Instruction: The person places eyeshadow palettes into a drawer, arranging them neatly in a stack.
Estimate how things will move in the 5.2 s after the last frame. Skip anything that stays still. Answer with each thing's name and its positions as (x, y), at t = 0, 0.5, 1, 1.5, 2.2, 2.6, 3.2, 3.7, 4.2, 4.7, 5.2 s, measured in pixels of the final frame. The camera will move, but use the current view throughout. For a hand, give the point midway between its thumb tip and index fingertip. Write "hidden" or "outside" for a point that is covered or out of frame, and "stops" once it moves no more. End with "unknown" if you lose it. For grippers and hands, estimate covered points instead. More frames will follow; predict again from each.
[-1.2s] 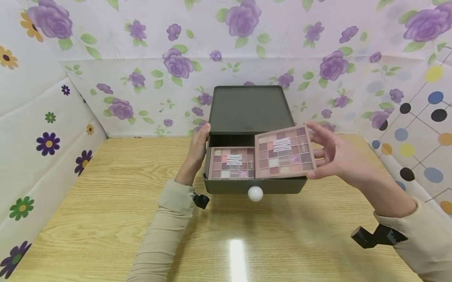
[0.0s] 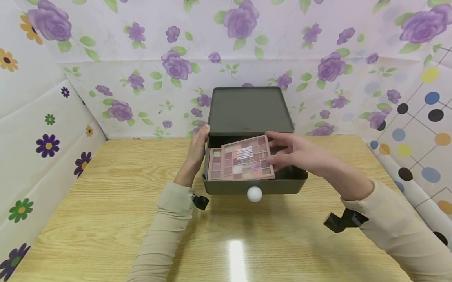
pink eyeshadow palette: (247, 158) (234, 160) stops
dark green drawer with white knob: (259, 181) (259, 181) (259, 181) (259, 181) (259, 181) (259, 181) (259, 181) (265, 166) (265, 167) (264, 163) (262, 159)
right hand: (263, 146) (251, 150) (250, 155) (257, 162) (266, 182) (260, 191) (251, 195) (252, 194) (251, 194) (250, 189) (249, 183)

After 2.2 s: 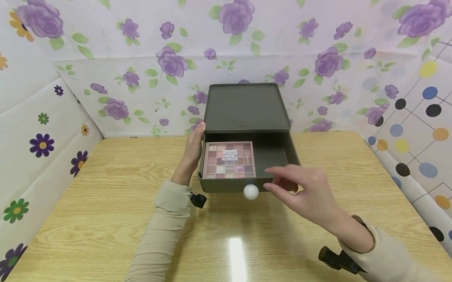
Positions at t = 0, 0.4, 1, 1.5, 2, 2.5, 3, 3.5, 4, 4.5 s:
dark green drawer with white knob: (257, 164) (257, 164) (257, 164) (257, 164) (257, 164) (256, 161) (256, 157) (255, 153) (254, 151) (252, 147)
right hand: (262, 180) (256, 190) (247, 194) (248, 192) (247, 192) (245, 187) (245, 181) (244, 173) (243, 166) (242, 158)

